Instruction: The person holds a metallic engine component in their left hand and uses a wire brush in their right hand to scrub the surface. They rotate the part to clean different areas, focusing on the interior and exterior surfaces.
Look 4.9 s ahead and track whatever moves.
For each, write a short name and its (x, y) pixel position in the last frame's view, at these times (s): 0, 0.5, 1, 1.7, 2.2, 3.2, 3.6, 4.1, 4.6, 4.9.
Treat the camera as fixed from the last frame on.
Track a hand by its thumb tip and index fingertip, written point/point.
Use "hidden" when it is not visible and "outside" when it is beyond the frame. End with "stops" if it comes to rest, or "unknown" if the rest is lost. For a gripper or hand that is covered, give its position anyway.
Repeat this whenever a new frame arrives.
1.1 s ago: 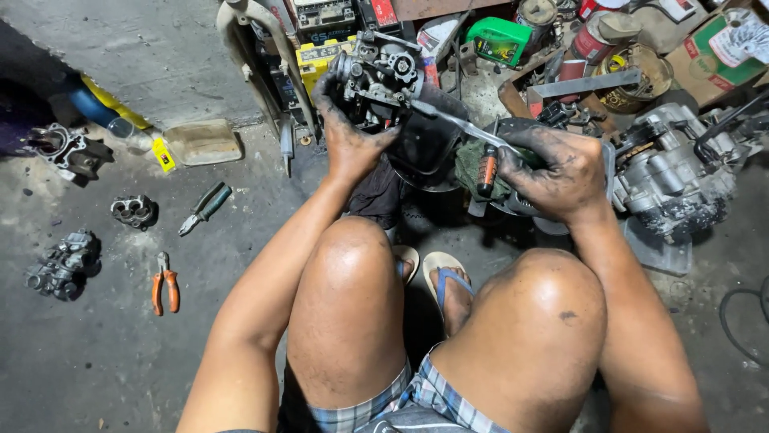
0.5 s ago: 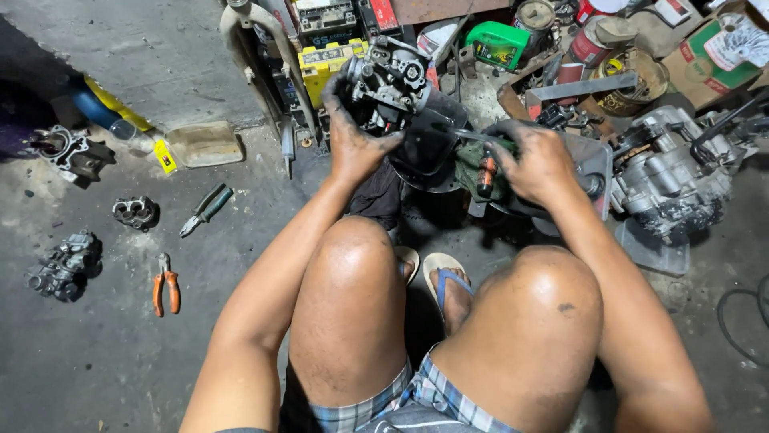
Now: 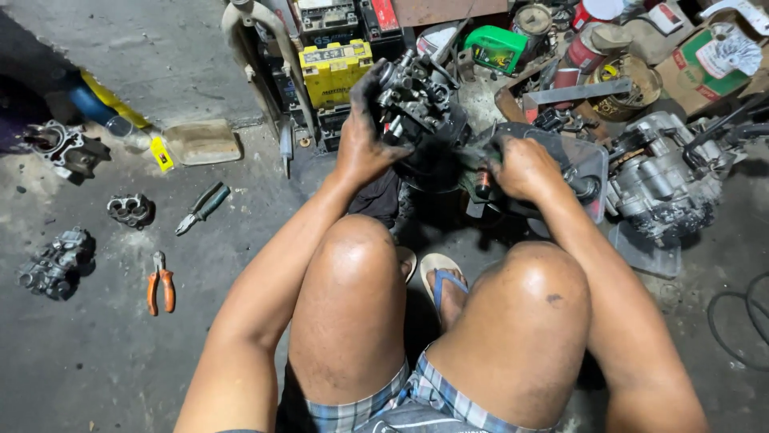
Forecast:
metal carburetor engine component: (415, 96) (405, 92) (415, 94) (419, 91) (415, 89) (421, 95) (421, 100) (426, 101) (430, 107) (433, 109)
green-handled wire brush: (483, 152) (501, 122) (487, 129) (501, 132) (523, 111) (496, 125) (491, 132) (492, 136) (537, 117) (532, 118)
left hand: (417, 144)/(373, 71) (412, 137)/(357, 74) (415, 137)/(387, 72) (415, 138)/(388, 72) (433, 138)/(381, 70) (422, 148)/(383, 71) (421, 150)/(385, 73) (422, 151)/(391, 76) (438, 159)/(389, 80) (440, 161)/(389, 87)
right hand: (495, 164)/(503, 158) (533, 138)/(541, 125) (508, 148)/(515, 130) (526, 147)/(533, 138) (555, 139)/(550, 136) (526, 158)/(536, 135) (518, 159)/(525, 141) (519, 148)/(523, 141) (569, 145)/(571, 139) (569, 146)/(570, 140)

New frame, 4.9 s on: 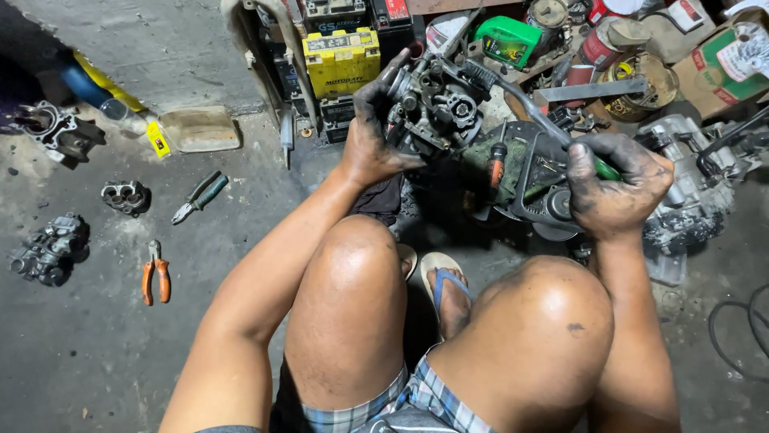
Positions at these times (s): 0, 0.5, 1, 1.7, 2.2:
metal carburetor engine component: (437, 106) (453, 119) (458, 121) (488, 115) (485, 120)
green-handled wire brush: (541, 118) (509, 106) (490, 87) (540, 80) (541, 81)
left hand: (443, 160)/(392, 82) (444, 167)/(413, 79) (452, 173)/(414, 91) (473, 171)/(464, 104) (457, 182)/(473, 124)
right hand: (579, 149)/(580, 143) (526, 141)/(523, 124) (494, 127)/(501, 145) (532, 124)/(529, 126) (524, 130)/(518, 118)

